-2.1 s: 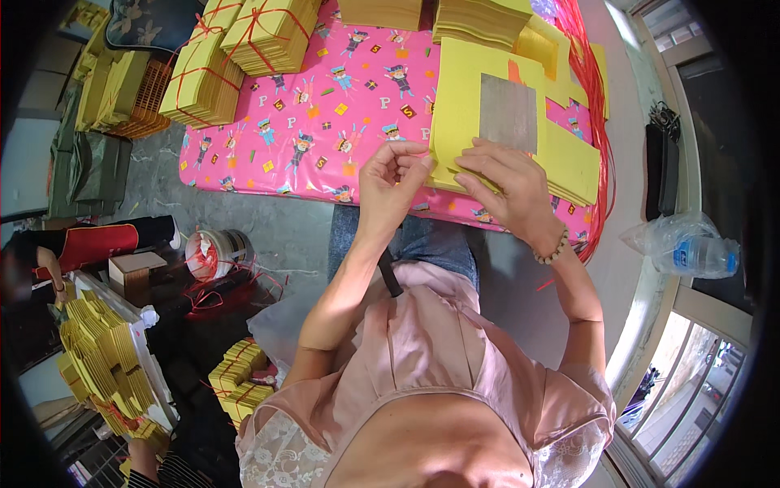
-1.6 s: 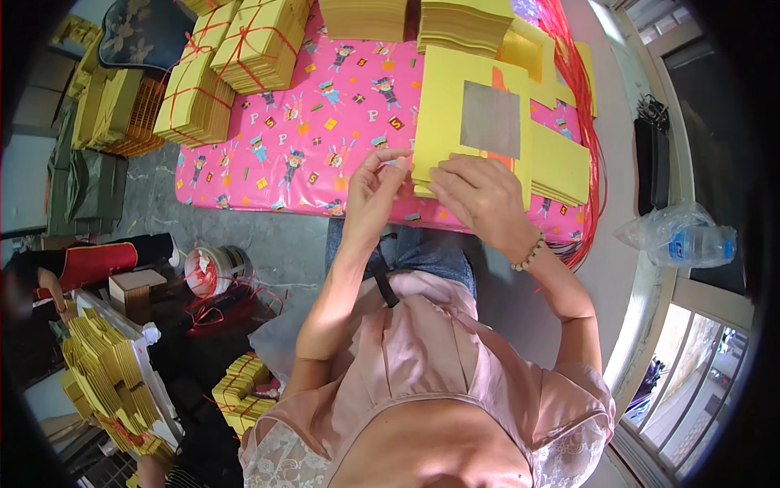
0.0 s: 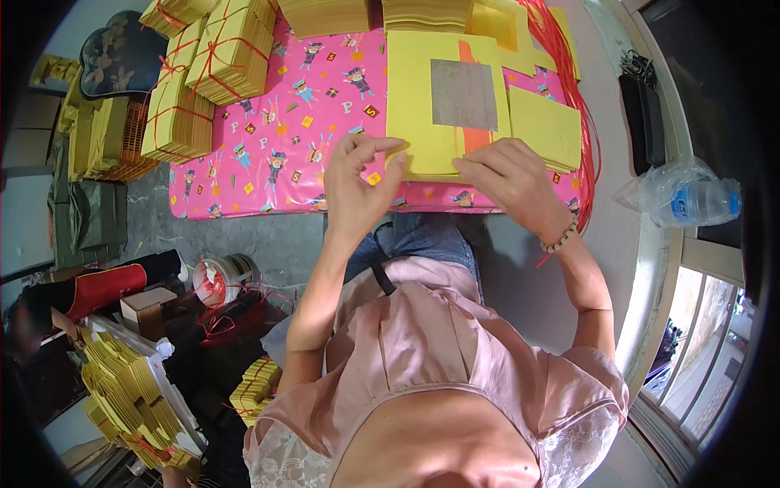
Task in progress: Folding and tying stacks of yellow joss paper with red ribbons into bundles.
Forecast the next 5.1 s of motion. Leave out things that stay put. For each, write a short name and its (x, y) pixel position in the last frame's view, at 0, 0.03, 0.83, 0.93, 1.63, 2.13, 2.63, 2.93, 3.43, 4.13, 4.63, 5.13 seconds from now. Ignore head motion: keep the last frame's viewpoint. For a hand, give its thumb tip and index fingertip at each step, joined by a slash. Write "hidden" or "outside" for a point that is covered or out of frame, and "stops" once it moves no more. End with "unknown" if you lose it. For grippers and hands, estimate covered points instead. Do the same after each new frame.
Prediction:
yellow joss paper sheaf with silver square: (446, 102) (447, 103) (446, 102) (447, 103) (446, 103) (446, 103) (446, 103) (446, 103) (448, 99) (410, 57) (438, 83) (472, 117)
left hand: (398, 159)/(396, 145) (400, 161)/(396, 144) (425, 180)/(426, 160) (425, 180)/(425, 161) (423, 177)/(422, 158) (423, 174)/(423, 158) (423, 173)/(423, 157) (423, 174)/(422, 158) (450, 176)/(438, 149) (354, 121)/(347, 93) (366, 119)/(364, 98) (422, 114)/(423, 85)
right hand: (476, 179)/(467, 165) (476, 181)/(466, 167) (474, 182)/(465, 165) (471, 186)/(466, 166) (486, 173)/(483, 158) (486, 171)/(481, 158) (486, 169)/(484, 161) (485, 172)/(481, 159) (479, 169)/(490, 156) (547, 53)/(536, 29) (533, 56)/(511, 41) (508, 60)/(472, 40)

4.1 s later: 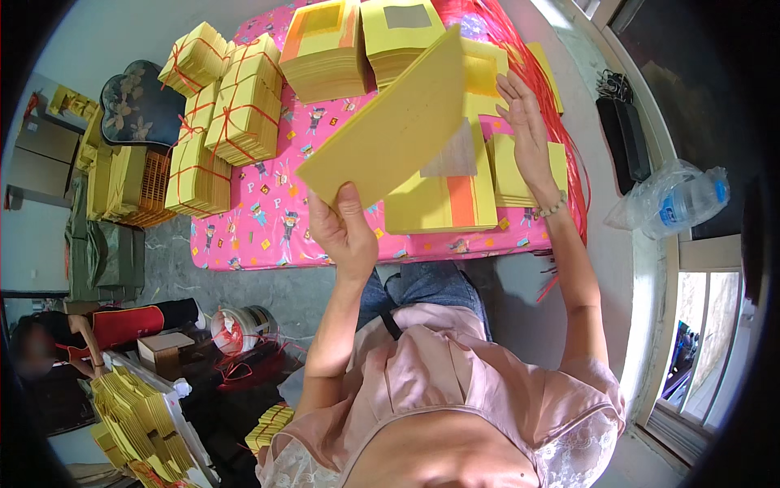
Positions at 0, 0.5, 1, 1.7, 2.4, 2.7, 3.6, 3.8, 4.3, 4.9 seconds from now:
yellow joss paper sheaf with silver square: (392, 128) (423, 143) (454, 172) (459, 161) (458, 164) (457, 164) (465, 184) (466, 186) (463, 195) (452, 204)
left hand: (351, 187)/(344, 164) (362, 183)/(359, 165) (407, 176)/(407, 150) (437, 152)/(431, 136) (427, 145)/(442, 140) (429, 147)/(441, 140) (437, 185)/(438, 159) (437, 187)/(438, 160) (436, 191)/(441, 172) (427, 191)/(432, 168)
right hand: (517, 99)/(506, 76) (505, 104)/(487, 92) (480, 114)/(449, 100) (475, 160)/(472, 128) (472, 161)/(461, 147) (472, 162)/(461, 149) (477, 190)/(471, 161) (477, 191)/(471, 164) (488, 169)/(477, 159) (483, 195)/(471, 186)

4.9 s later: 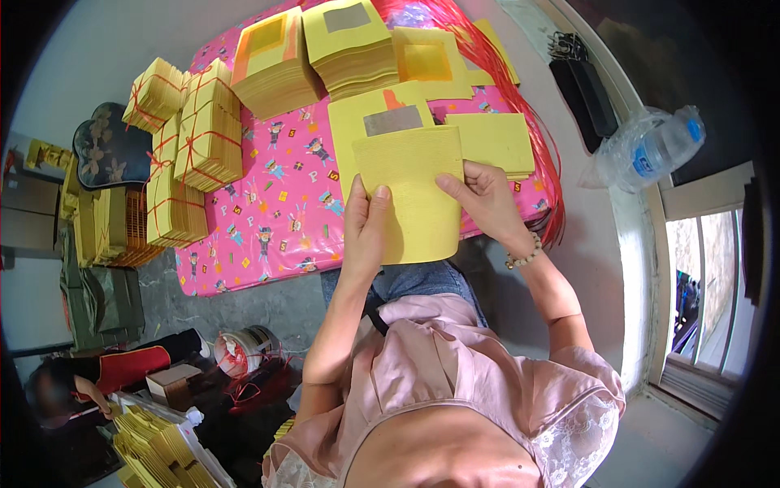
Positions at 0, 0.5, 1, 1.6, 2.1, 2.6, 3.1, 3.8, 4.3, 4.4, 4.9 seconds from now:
yellow joss paper sheaf with silver square: (412, 193) (424, 194) (438, 204) (521, 171) (491, 145) (490, 142) (485, 145) (470, 142) stops
yellow joss paper sheaf with silver square: (378, 115) (378, 115) (378, 115) (378, 115) (378, 115) (378, 115) (378, 115) (378, 115) (378, 115) (390, 156) (389, 154)
left hand: (382, 184)/(385, 162) (382, 185)/(385, 165) (394, 187)/(397, 176) (443, 165)/(435, 130) (486, 230)/(495, 200) (493, 214)/(497, 171) (491, 216)/(489, 177) (493, 247)/(502, 208) (409, 224)/(404, 202) (406, 222)/(402, 203) (403, 218)/(401, 209)
right hand: (440, 179)/(428, 172) (438, 222)/(433, 220) (459, 206)/(459, 209) (542, 164)/(534, 153) (519, 149)/(518, 144) (518, 153)/(520, 148) (513, 150)/(523, 132) (500, 152)/(502, 133) (451, 214)/(446, 188) (451, 212)/(446, 190) (450, 202)/(447, 195)

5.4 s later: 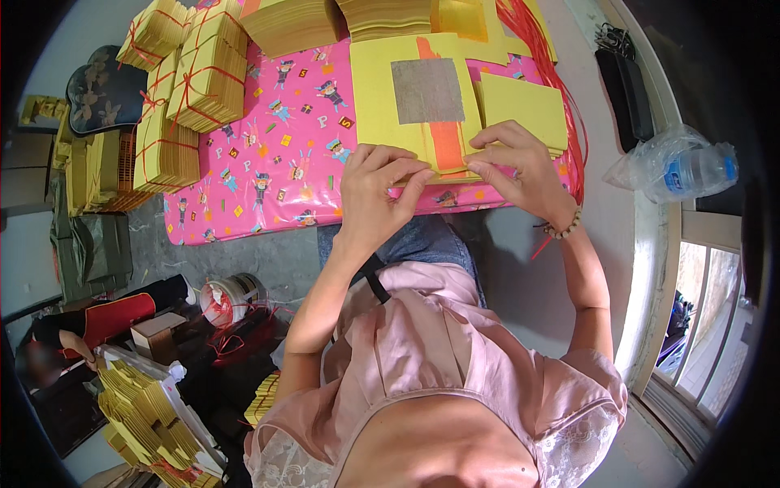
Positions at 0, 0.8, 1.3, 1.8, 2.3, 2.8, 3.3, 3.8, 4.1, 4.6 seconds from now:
yellow joss paper sheaf with silver square: (414, 105) (414, 91) (414, 68) (414, 67) (414, 65) (414, 69) (407, 63) stops
left hand: (423, 174)/(421, 165) (430, 161)/(440, 134) (442, 117)/(430, 62) (440, 110)/(430, 57) (441, 104)/(430, 54) (443, 108)/(428, 59) (438, 111)/(424, 64) (436, 113)/(423, 63) (429, 126)/(418, 72) (419, 108)/(412, 67)
right hand: (477, 169)/(476, 161) (468, 88)/(471, 84) (437, 31)/(440, 29) (407, 36)/(407, 37) (401, 38)/(400, 38) (402, 41)/(401, 39) (444, 99)/(430, 68) (445, 135)/(432, 84) (444, 137)/(427, 93) (446, 99)/(438, 79)

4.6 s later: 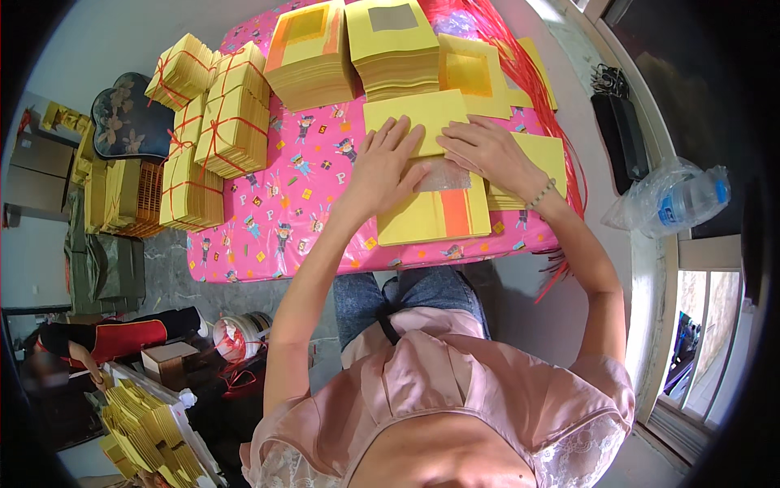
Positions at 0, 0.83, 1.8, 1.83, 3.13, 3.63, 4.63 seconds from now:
yellow joss paper sheaf with silver square: (417, 123) (517, 129) (520, 168) (521, 168) (512, 165) stops
yellow joss paper sheaf with silver square: (434, 201) (434, 201) (434, 201) (434, 201) (434, 201) (429, 179) (428, 174)
left hand: (428, 168)/(420, 128) (505, 199)/(538, 166) (506, 238)/(524, 195) (504, 235)/(520, 192) (482, 292)/(492, 273) (430, 240)/(430, 223) (432, 230)/(429, 219)
right hand: (451, 158)/(444, 140) (554, 145)/(548, 129) (548, 175)/(551, 163) (548, 175)/(552, 162) (482, 238)/(480, 219) (480, 227)/(481, 221) (476, 228)/(476, 216)

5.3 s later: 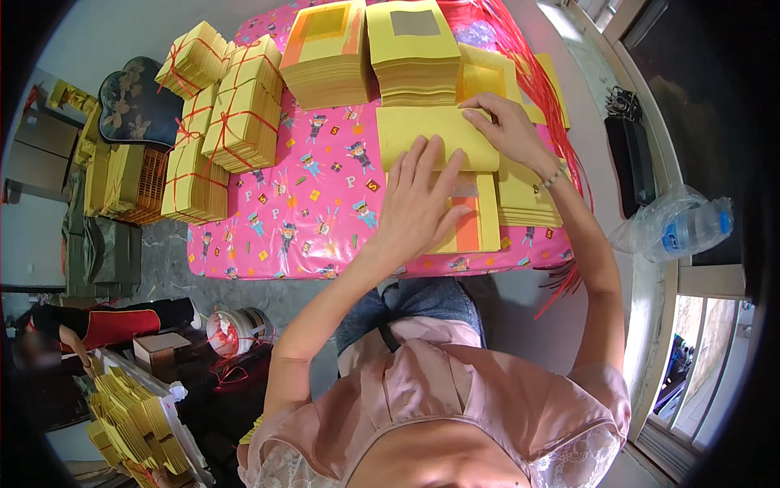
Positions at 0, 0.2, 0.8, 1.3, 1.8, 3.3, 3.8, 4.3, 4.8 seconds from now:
yellow joss paper sheaf with silver square: (439, 138) (437, 138) (438, 140) (438, 140) (436, 138) (457, 122) (533, 162) (524, 174) (524, 176)
left hand: (462, 205)/(459, 152) (460, 194)/(450, 139) (459, 187)/(452, 136) (459, 192)/(449, 143) (458, 201)/(448, 144) (421, 135)/(389, 107) (512, 174)/(499, 122) (506, 189)/(518, 167) (512, 230)/(533, 210)
right hand: (466, 114)/(467, 111) (460, 106)/(463, 103) (433, 109)/(432, 108) (434, 111)/(432, 107) (467, 208)/(458, 158) (502, 155)/(511, 128) (561, 176)/(564, 160) (554, 186)/(558, 172) (555, 189)/(560, 174)

